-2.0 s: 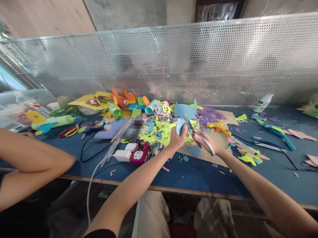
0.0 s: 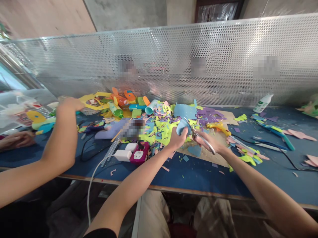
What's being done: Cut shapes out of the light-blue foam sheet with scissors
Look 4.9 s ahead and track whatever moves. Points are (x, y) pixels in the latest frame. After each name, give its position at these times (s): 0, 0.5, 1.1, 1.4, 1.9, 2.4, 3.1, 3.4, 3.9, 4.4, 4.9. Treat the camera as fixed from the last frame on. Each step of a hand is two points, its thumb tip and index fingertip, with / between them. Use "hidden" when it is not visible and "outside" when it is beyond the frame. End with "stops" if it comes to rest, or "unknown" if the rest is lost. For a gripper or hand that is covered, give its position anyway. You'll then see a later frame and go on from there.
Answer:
silver metal scissors: (197, 133) (196, 132) (196, 133) (196, 133) (196, 131) (205, 128) (212, 121) (209, 123) (196, 134) stops
small light-blue foam cutout: (183, 126) (183, 126) (185, 128) (184, 128) (185, 129) (187, 128) (191, 123) (188, 125) (179, 121) stops
left hand: (187, 127)/(185, 136) (187, 128)/(184, 136) (189, 130)/(184, 136) (187, 127)/(183, 135) (188, 126)/(183, 135) (192, 127)/(190, 133) (194, 129)/(188, 134) (193, 129)/(189, 137) (185, 124)/(184, 131) (186, 124)/(183, 133) (187, 125)/(184, 133)
right hand: (196, 139)/(197, 142) (194, 137)/(202, 142) (196, 139)/(196, 142) (195, 138)/(198, 142) (194, 135)/(201, 142) (199, 128)/(201, 132) (201, 127)/(204, 127) (197, 130)/(201, 132) (192, 140)/(197, 141) stops

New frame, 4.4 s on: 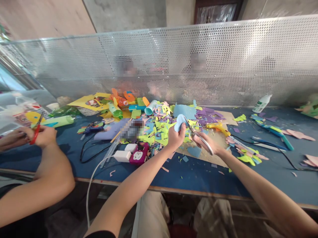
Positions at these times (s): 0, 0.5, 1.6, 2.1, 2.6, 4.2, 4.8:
silver metal scissors: (195, 134) (195, 133) (195, 134) (195, 132) (195, 132) hidden (202, 126)
small light-blue foam cutout: (180, 122) (181, 123) (183, 125) (183, 126) (185, 126) (190, 131) (189, 129)
left hand: (185, 125)/(182, 133) (186, 125)/(183, 134) (189, 127)/(185, 136) (189, 128)/(185, 137) (191, 130)/(187, 138) (193, 134)/(190, 132) (189, 129)/(187, 131)

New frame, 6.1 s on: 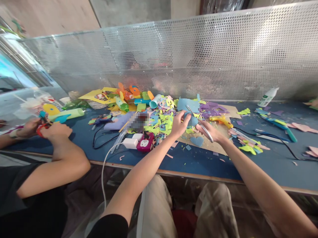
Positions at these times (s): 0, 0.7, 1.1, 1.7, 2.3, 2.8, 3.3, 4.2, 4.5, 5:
silver metal scissors: (199, 122) (199, 122) (198, 121) (206, 116) (218, 110) (221, 109) (213, 112) (211, 113) (209, 115) (200, 124)
small light-blue foam cutout: (191, 120) (192, 120) (192, 120) (192, 120) (192, 117) (197, 114) (195, 114) (194, 124) (194, 125) (186, 114)
left hand: (191, 115)/(191, 116) (192, 116)/(192, 117) (192, 116)/(192, 117) (192, 116)/(192, 117) (194, 117)/(191, 114) (195, 118)/(194, 116) (194, 117)/(192, 121) (196, 128)/(192, 128) (197, 126)/(193, 130) (190, 115)/(189, 114)

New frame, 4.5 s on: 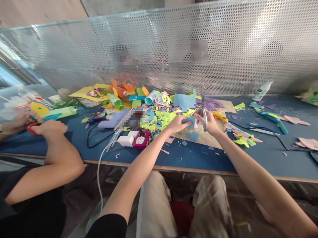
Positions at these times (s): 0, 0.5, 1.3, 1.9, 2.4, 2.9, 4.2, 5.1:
silver metal scissors: (204, 110) (195, 119) (194, 119) (194, 119) (194, 118) (193, 118) hidden hidden
small light-blue foam cutout: (190, 121) (181, 109) (181, 111) (180, 110) (180, 111) (182, 112) (184, 112) (190, 114)
left hand: (192, 122)/(189, 126) (185, 110)/(184, 110) (186, 112)/(186, 115) (183, 110)/(184, 117) (183, 109)/(182, 115) (184, 113)/(181, 119) (189, 115)/(185, 115) (190, 116)/(187, 111)
right hand: (196, 115)/(196, 116) (192, 123)/(194, 126) (194, 124)/(195, 128) (191, 122)/(198, 129) (191, 123)/(194, 127) (194, 124)/(193, 128) unknown

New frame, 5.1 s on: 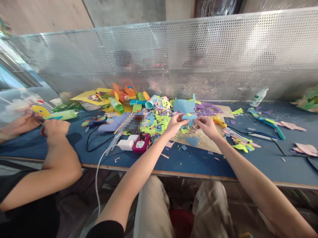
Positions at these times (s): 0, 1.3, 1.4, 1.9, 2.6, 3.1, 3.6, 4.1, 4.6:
left hand: (189, 121)/(187, 116) (193, 125)/(190, 122) (193, 126)/(190, 123) (193, 124)/(191, 120) (193, 124)/(192, 121) (193, 124)/(192, 120) (193, 123)/(192, 121) (191, 123)/(191, 120) (190, 124)/(192, 123)

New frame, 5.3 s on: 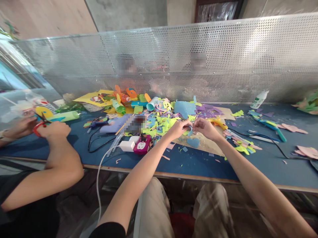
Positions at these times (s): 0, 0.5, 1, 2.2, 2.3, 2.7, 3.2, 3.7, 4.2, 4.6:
small light-blue foam cutout: (190, 130) (191, 131) (192, 130) (192, 130) (192, 130) (193, 128) (194, 123) stops
right hand: (193, 129)/(195, 126) (194, 130)/(195, 126) (194, 128)/(195, 127) (194, 128)/(197, 127) (194, 127)/(198, 127) (195, 126)/(199, 126) (204, 117)/(201, 118) (194, 124)/(196, 126) (193, 126)/(198, 128) (193, 126)/(195, 127)

